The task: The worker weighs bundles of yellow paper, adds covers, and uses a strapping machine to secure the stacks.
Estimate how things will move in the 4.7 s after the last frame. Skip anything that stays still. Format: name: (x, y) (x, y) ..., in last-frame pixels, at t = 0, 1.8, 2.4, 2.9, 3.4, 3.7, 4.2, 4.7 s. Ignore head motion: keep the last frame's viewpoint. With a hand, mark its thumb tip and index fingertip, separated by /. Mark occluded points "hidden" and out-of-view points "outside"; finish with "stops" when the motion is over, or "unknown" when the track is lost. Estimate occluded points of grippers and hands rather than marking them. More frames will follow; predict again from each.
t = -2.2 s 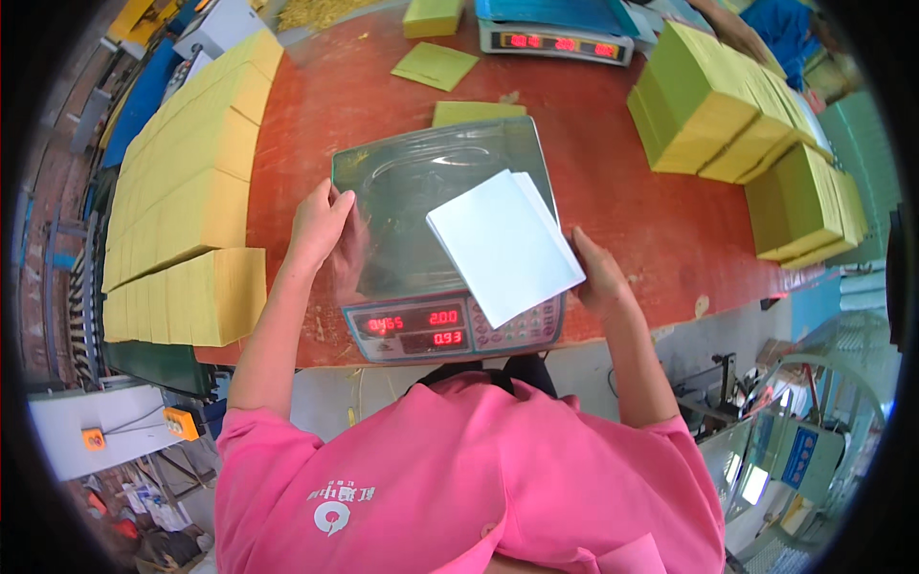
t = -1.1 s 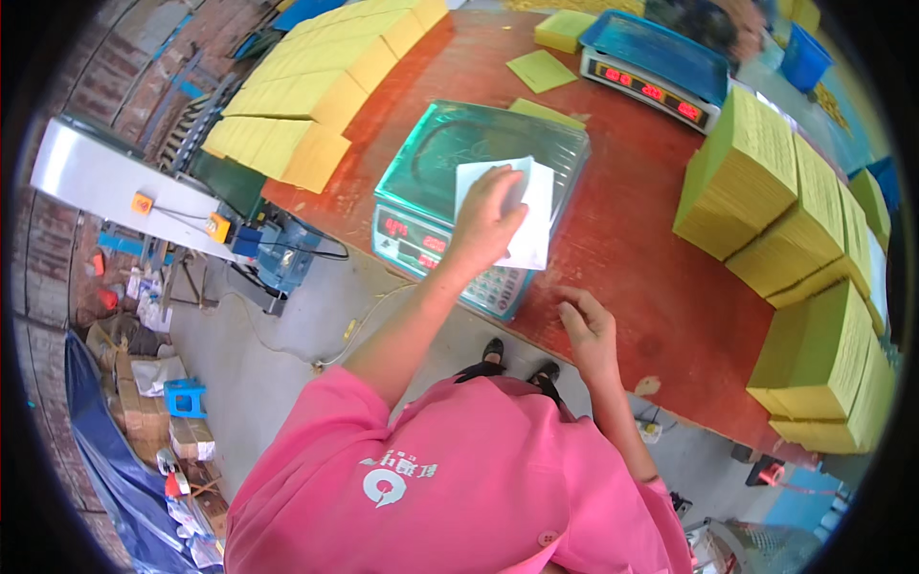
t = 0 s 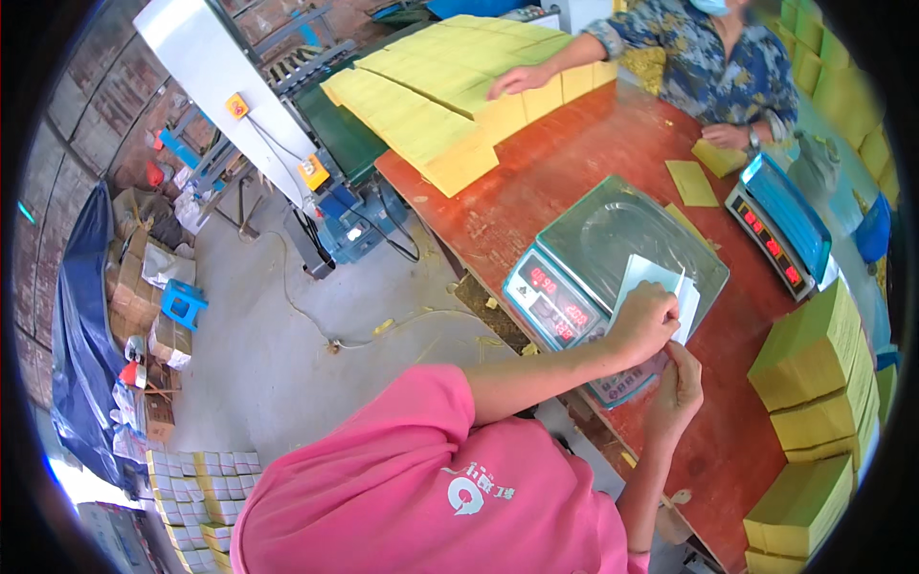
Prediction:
yellow paper stack: (804, 352) (804, 352) (804, 352) (786, 330) (757, 421) (693, 490) (670, 511) outside
white cover sheet: (648, 297) (824, 293) (818, 292) (798, 282) (750, 374) (700, 480) (726, 438) outside
white cover sheet: hidden (716, 463) (715, 467) (715, 467) (687, 537) (613, 525) (608, 535) outside
left hand: (673, 321)/(668, 318) (821, 271)/(817, 270) (817, 278)/(810, 271) (828, 289)/(816, 280) (800, 387)/(790, 376) (751, 494)/(771, 482) (721, 476)/(742, 472) outside
right hand: (670, 365)/(668, 349) (723, 488)/(723, 488) (720, 489)/(723, 489) (717, 494)/(724, 491) (694, 530)/(692, 527) (632, 514)/(623, 503) (605, 547)/(618, 537) outside

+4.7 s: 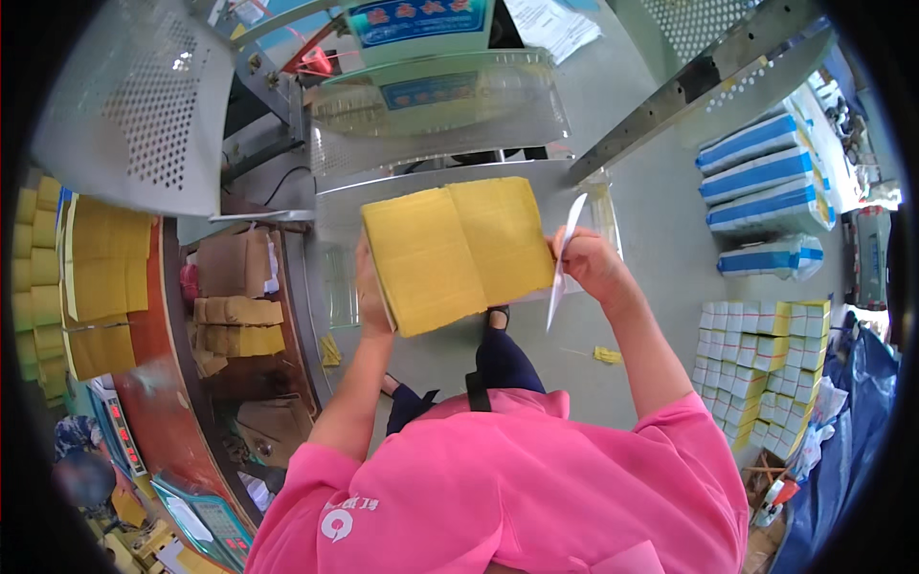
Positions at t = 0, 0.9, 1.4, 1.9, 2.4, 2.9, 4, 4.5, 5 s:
yellow paper stack: (457, 254) (470, 246) (472, 240) (465, 242) (468, 241) (469, 243) (464, 234) (468, 232) (468, 214)
white cover sheet: (564, 258) (566, 233) (568, 221) (559, 214) hidden hidden hidden hidden hidden
left hand: (362, 270)/(373, 254) (376, 239)/(395, 229) (383, 220)/(366, 203) (381, 229)/(359, 221) (392, 223)/(363, 213) (399, 228)/(381, 215) (391, 221)/(410, 223) (384, 217)/(405, 218) (392, 191)/(416, 195)
right hand: (565, 251)/(553, 249) (568, 218)/(558, 209) (571, 207)/(551, 200) (554, 201)/(542, 188) (527, 189)/(550, 177) (526, 187)/(550, 176) (551, 201)/(536, 193) (559, 194)/(542, 191) (556, 177)/(538, 176)

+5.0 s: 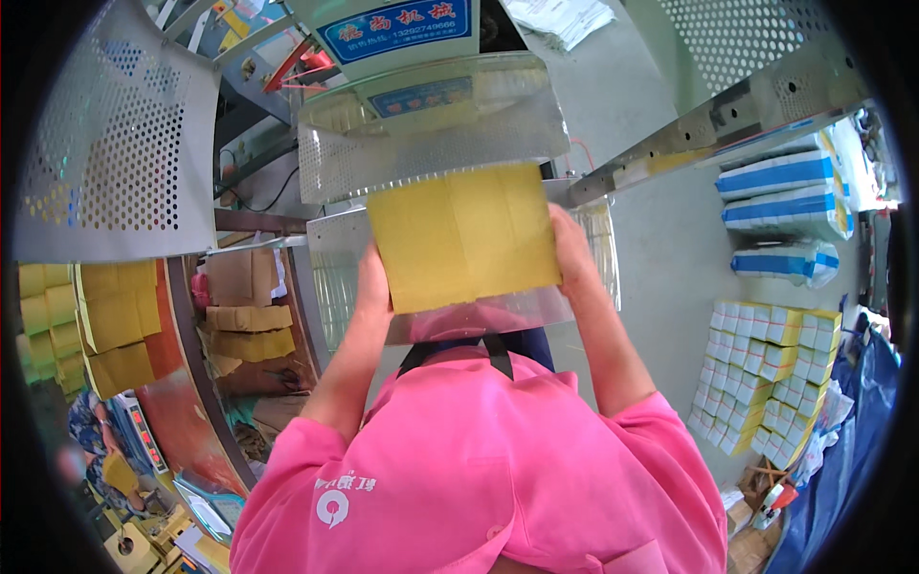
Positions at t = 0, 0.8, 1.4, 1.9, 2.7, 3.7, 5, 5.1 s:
yellow paper stack: (462, 237) (480, 173) (489, 174) (487, 170) (479, 258) (704, 422) (766, 401) (762, 397)
left hand: (377, 227)/(404, 224) (405, 178)/(421, 168) (426, 169)/(433, 168) (426, 165)/(440, 162) (376, 222)/(401, 226) (730, 376)/(725, 388) (764, 387)/(761, 388) (760, 384)/(757, 385)
right hand: (551, 207)/(533, 201) (559, 151)/(538, 152) (560, 156)/(541, 154) (546, 157)/(533, 158) (567, 253)/(567, 241) (709, 446)/(707, 432) (779, 393)/(773, 389) (775, 389)/(769, 384)

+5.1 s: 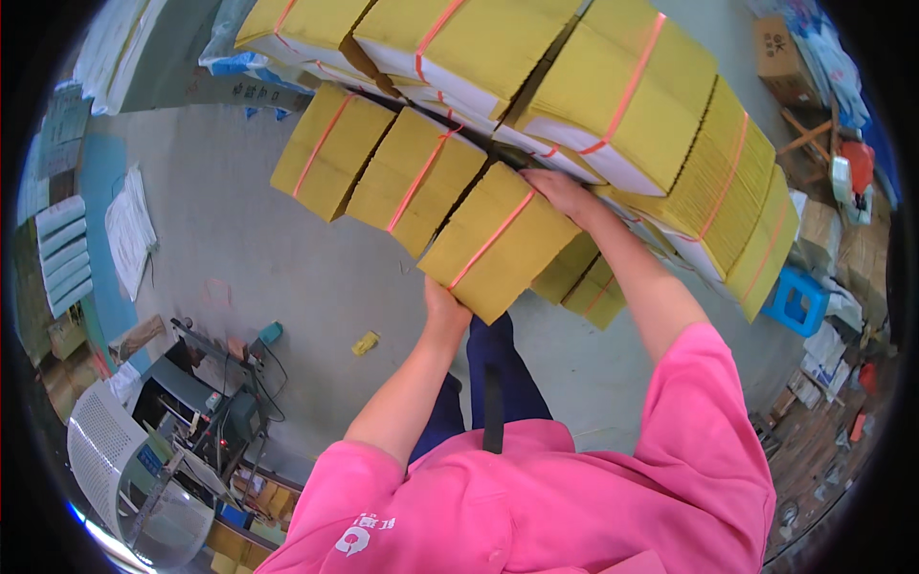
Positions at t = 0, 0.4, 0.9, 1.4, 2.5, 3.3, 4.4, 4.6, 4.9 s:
yellow paper stack: (498, 241) (513, 228) hidden hidden hidden hidden hidden hidden hidden
left hand: (435, 258)/(456, 244) (406, 293)/(421, 284) (397, 451)/(406, 445) (402, 498)/(407, 488) outside stops
right hand: (526, 177)/(513, 179) (544, 166)/(548, 152) (448, 345)/(451, 335) (344, 399)/(341, 393) (294, 561)/(296, 560) (305, 573)/outside stops

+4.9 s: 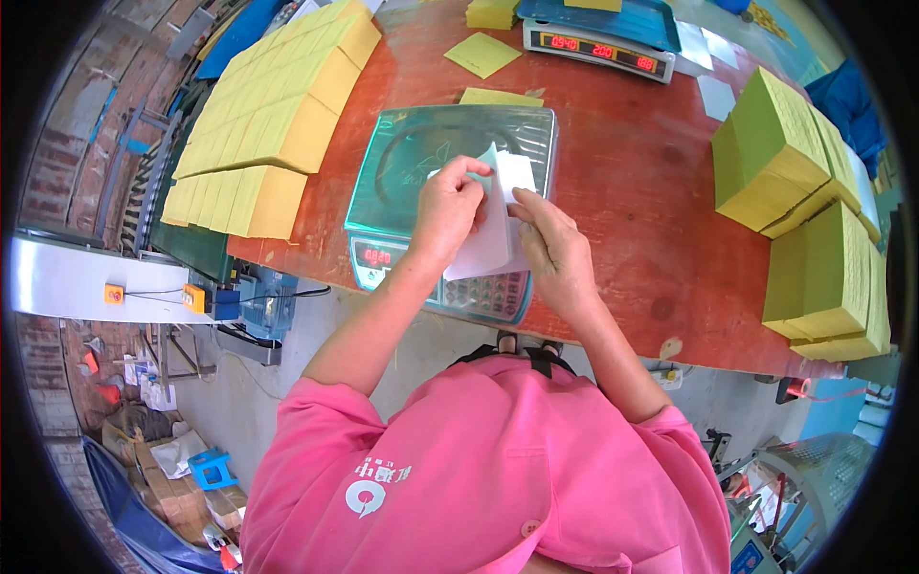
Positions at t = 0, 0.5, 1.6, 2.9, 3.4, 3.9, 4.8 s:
yellow paper stack: (765, 152) (765, 152) (765, 152) (765, 152) (765, 152) (746, 183) (697, 361)
white cover sheet: (478, 227) (479, 226) (463, 221) (746, 92) (752, 104) (726, 119) (692, 281)
white cover sheet: hidden hidden (495, 202) (715, 284) (714, 287) (711, 302) (651, 365)
left hand: (488, 181)/(483, 168) (492, 179)/(486, 171) (461, 195)/(462, 189) (739, 72)/(734, 73) (767, 42)/(744, 36) (764, 113)/(746, 109) (708, 274)/(717, 243)
right hand: (532, 232)/(522, 195) (529, 230)/(521, 196) (498, 207)/(504, 195) (729, 305)/(733, 307) (728, 309)/(732, 309) (728, 320)/(732, 317) (643, 381)/(642, 375)

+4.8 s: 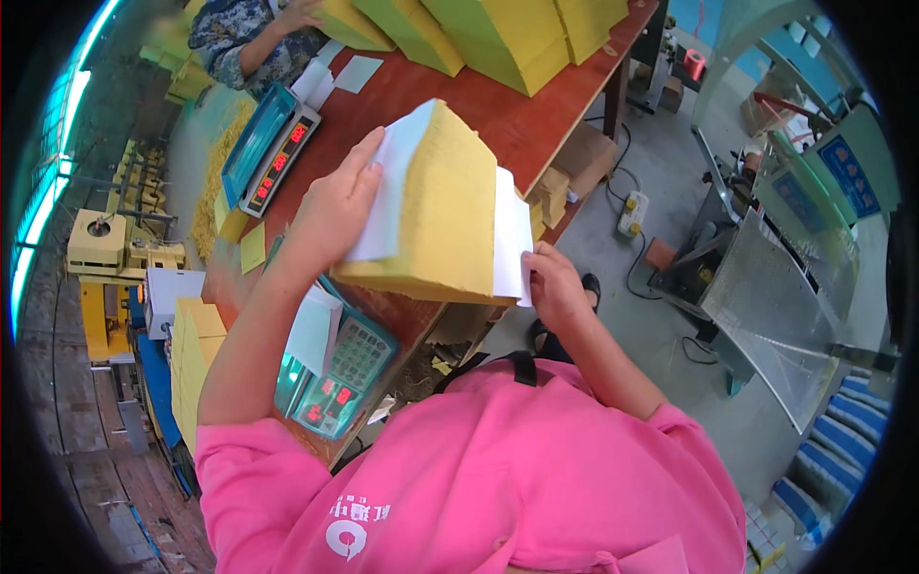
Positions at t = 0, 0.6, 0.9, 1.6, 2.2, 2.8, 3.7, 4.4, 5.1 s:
yellow paper stack: (431, 208) (710, 305) (787, 338) (781, 346) (806, 331) (817, 332) (810, 329) (811, 333) (800, 326)
white cover sheet: (388, 187) (633, 260) (755, 300) (751, 310) (788, 290) hidden hidden hidden (775, 278)
white cover sheet: (511, 238) (755, 353) (810, 375) (812, 373) (815, 400) (820, 402) (814, 404) (814, 402) (818, 393)
left hand: (375, 174)/(375, 150) (663, 280)/(673, 244) (761, 315)/(762, 296) (765, 295)/(755, 304) (781, 305)/(783, 293) (809, 309)/(810, 253) (812, 309)/(818, 302) (817, 320)/(817, 313) (771, 288)/(775, 273)
right hand: (525, 253)/(520, 252) (771, 373)/(768, 365) (821, 393)/(819, 385) (804, 384)/(805, 376) (821, 377)/(821, 365) (826, 378)/(823, 380) (827, 382)/(819, 377) (824, 381)/(819, 375) (823, 374)/(817, 375)

